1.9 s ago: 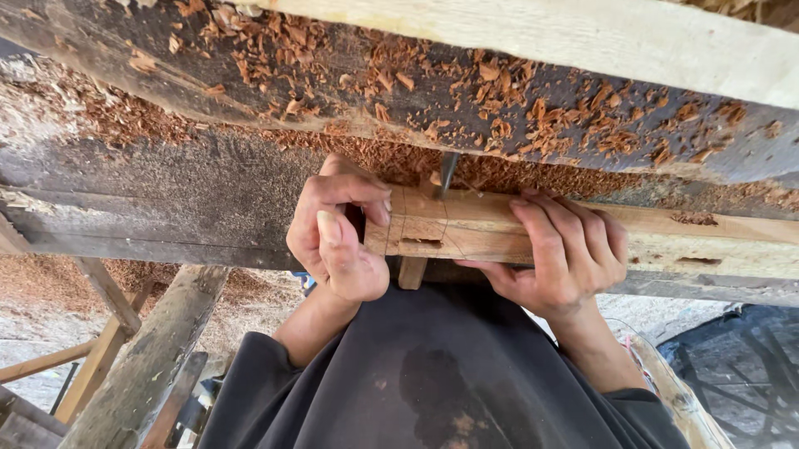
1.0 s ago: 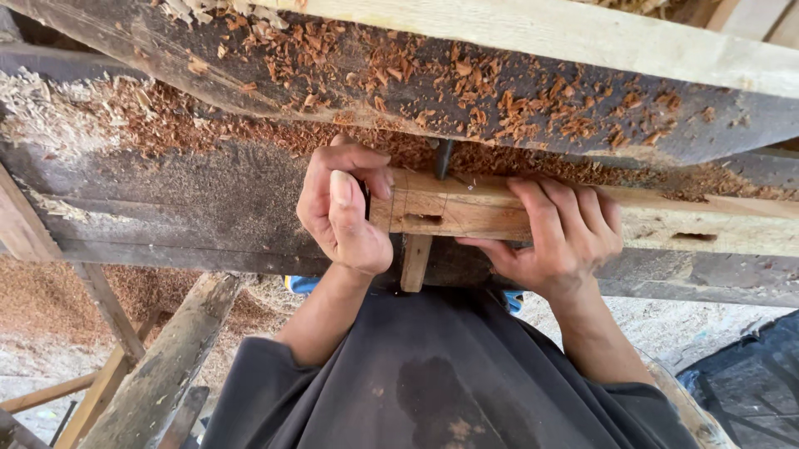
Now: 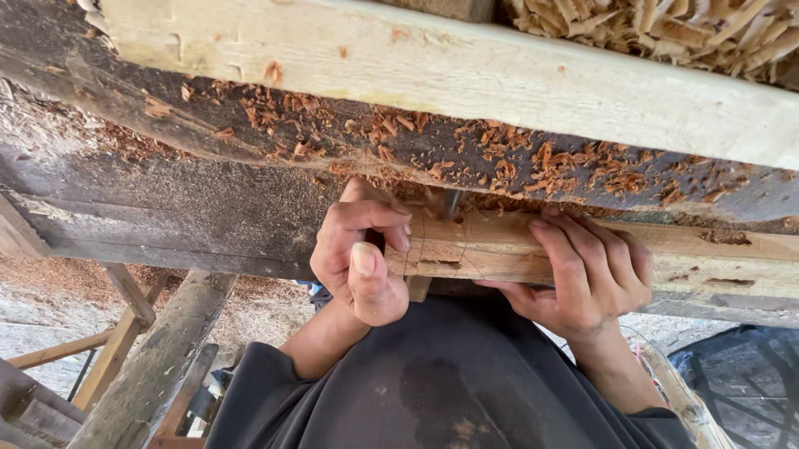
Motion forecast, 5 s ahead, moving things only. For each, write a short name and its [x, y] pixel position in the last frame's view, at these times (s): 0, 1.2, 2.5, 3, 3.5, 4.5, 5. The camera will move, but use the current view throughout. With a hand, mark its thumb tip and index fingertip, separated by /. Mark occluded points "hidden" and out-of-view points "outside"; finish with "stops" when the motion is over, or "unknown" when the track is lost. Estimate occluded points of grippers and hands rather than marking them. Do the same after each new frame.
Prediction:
wooden beam with mortise slots: [662, 258] [664, 276] [677, 260] [675, 254] [672, 248] [674, 272] [673, 266]
left hand: [365, 252]/[394, 213] [367, 255]/[397, 218] [383, 248]/[408, 218] [379, 241]/[402, 209] [373, 223]/[394, 193] [387, 247]/[405, 215] [390, 256]/[409, 222]

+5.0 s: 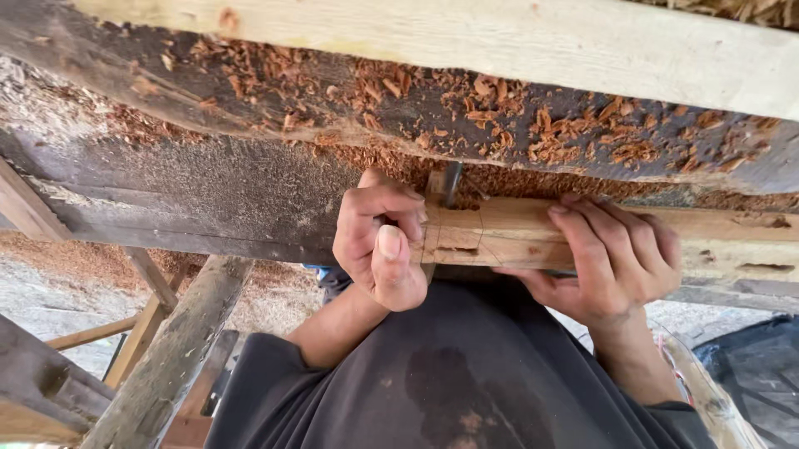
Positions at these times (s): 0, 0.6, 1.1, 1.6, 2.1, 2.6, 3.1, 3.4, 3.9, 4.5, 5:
wooden beam with mortise slots: [687, 242] [691, 239] [698, 233] [689, 233] [677, 230] [657, 258] [669, 248] [663, 249] [696, 236] [653, 256] [698, 230]
left hand: [389, 234]/[409, 201] [395, 232]/[413, 197] [392, 225]/[414, 184] [381, 209]/[405, 178] [348, 193]/[379, 185] [351, 240]/[381, 202] [353, 205]/[383, 177] [342, 189]/[374, 166] [381, 223]/[409, 175] [336, 244]/[371, 197] [389, 178]/[407, 144]
right hand: [504, 255]/[562, 211] [502, 250]/[565, 207] [505, 243]/[572, 199] [495, 250]/[560, 194] [479, 249]/[546, 205] [485, 260]/[543, 217] [485, 254]/[543, 207] [471, 244]/[537, 198] [501, 246]/[571, 200] [469, 258]/[530, 216] [490, 238]/[560, 190]

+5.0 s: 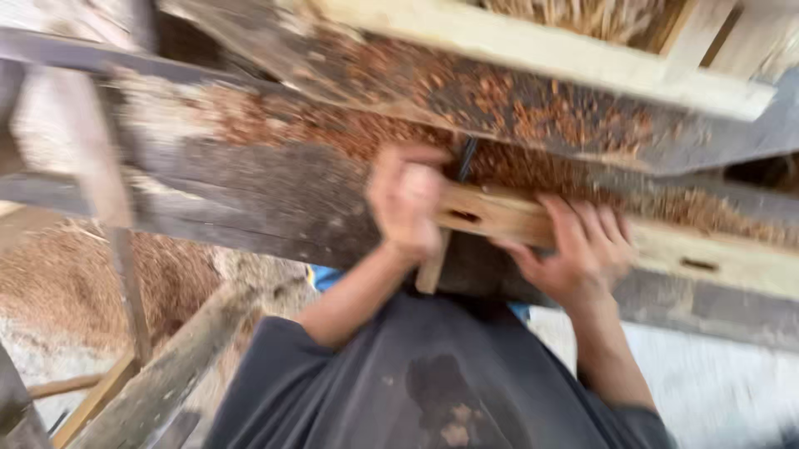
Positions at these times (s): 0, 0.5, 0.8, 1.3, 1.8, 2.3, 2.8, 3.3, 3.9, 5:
wooden beam with mortise slots: [649, 247] [662, 219] [650, 238] [641, 241] [603, 312] [687, 326] stops
reddish wooden beam with pencil marks: hidden [278, 194] [278, 194] [278, 194] [278, 194] [278, 194] [278, 194] [278, 194] [278, 194] [241, 172]
left hand: [419, 170]/[431, 152] [441, 255]/[424, 236] [430, 301]/[417, 268] [431, 322]/[416, 305] [481, 407]/[495, 389] [473, 386]/[486, 363] [290, 249]/[292, 243] [298, 226]/[305, 238] [297, 212]/[317, 210] [314, 216]/[320, 227]
right hand: [489, 236]/[540, 198] [492, 273]/[526, 245] [473, 307]/[511, 302] [581, 333]/[562, 287] [628, 394]/[621, 362] [612, 329]/[601, 325] [489, 274]/[491, 281] [485, 292]/[495, 300] [486, 310]/[498, 320] [502, 317]/[513, 326]

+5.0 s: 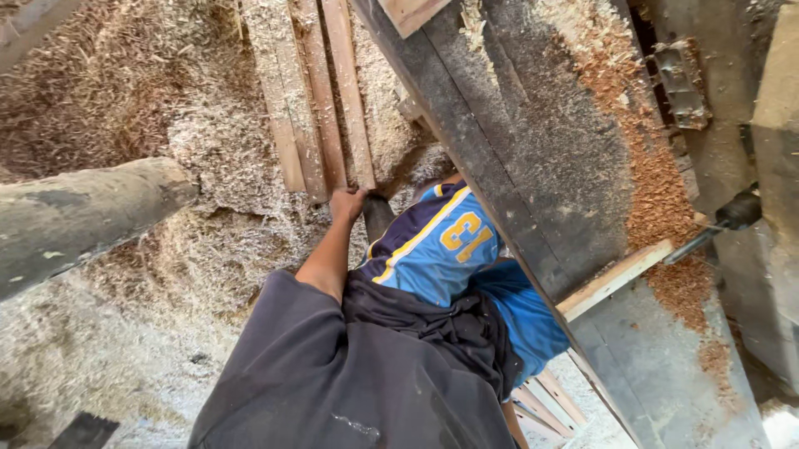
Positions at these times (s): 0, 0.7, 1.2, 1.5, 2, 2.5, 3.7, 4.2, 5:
reddish wooden beam with pencil marks: [348, 87] [358, 39] [350, 82] [355, 148] [395, 205] [407, 231] [488, 166] [538, 206] [596, 229]
left hand: [374, 178]/[358, 189] [409, 176]/[391, 184] [359, 177]/[395, 173] [373, 242]/[406, 228] [343, 131]/[416, 140] [365, 200]/[382, 158] [452, 146]/[400, 175] [540, 321]/[597, 290] [562, 315]/[572, 273]
right hand: [486, 362]/[484, 374] [519, 355]/[523, 366] [407, 279]/[433, 243] [364, 260]/[401, 205] [412, 332]/[454, 297] [534, 411]/[529, 374] [571, 366]/[570, 337] [622, 395]/[630, 382] [693, 436]/[633, 384]

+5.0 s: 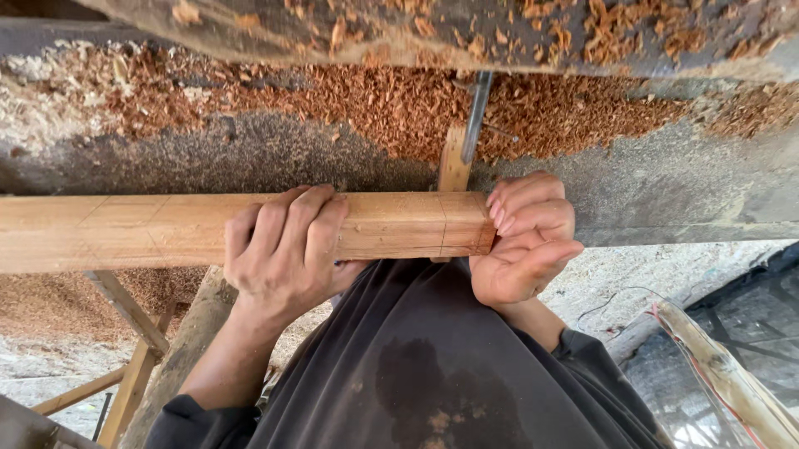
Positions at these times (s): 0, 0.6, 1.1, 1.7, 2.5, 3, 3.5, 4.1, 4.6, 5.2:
reddish wooden beam with pencil marks: [206, 229] [189, 201] [185, 185] [184, 174] [181, 185] [191, 169] [189, 163] [186, 170] [185, 166] [195, 174]
left hand: [372, 229]/[333, 196] [373, 213]/[316, 176] [362, 198]/[326, 161] [371, 188]/[323, 153] [375, 194]/[325, 143] [375, 195]/[327, 150] [374, 188]/[325, 142] [372, 179]/[328, 143] [373, 185]/[329, 134] [372, 182]/[330, 133]
right hand: [581, 258]/[509, 226] [585, 246]/[521, 202] [588, 237]/[527, 192] [597, 219]/[556, 164] [520, 207]/[525, 138] [468, 200]/[502, 157] [475, 193]/[500, 155] [470, 194]/[501, 159] [472, 185]/[505, 150] [468, 191]/[500, 151]

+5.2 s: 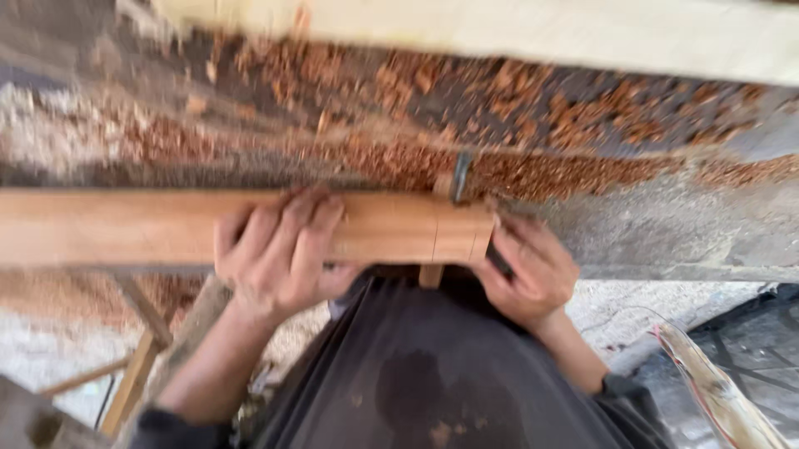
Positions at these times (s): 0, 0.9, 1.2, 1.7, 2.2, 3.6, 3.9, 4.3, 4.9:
reddish wooden beam with pencil marks: [206, 228] [210, 208] [204, 204] [215, 229] [219, 227] [209, 223] [210, 219] [218, 212] [195, 200]
left hand: [367, 241]/[332, 191] [375, 235]/[338, 188] [382, 228]/[333, 178] [375, 243]/[340, 199] [393, 238]/[348, 200] [375, 239]/[337, 192] [377, 234]/[329, 189] [392, 229]/[338, 177] [376, 229]/[324, 169]
right hand: [461, 243]/[492, 213] [470, 235]/[502, 212] [472, 223]/[504, 200] [475, 238]/[505, 213] [478, 243]/[504, 219] [480, 228]/[508, 206] [467, 228]/[498, 203] [483, 221]/[514, 197] [470, 222]/[502, 201]

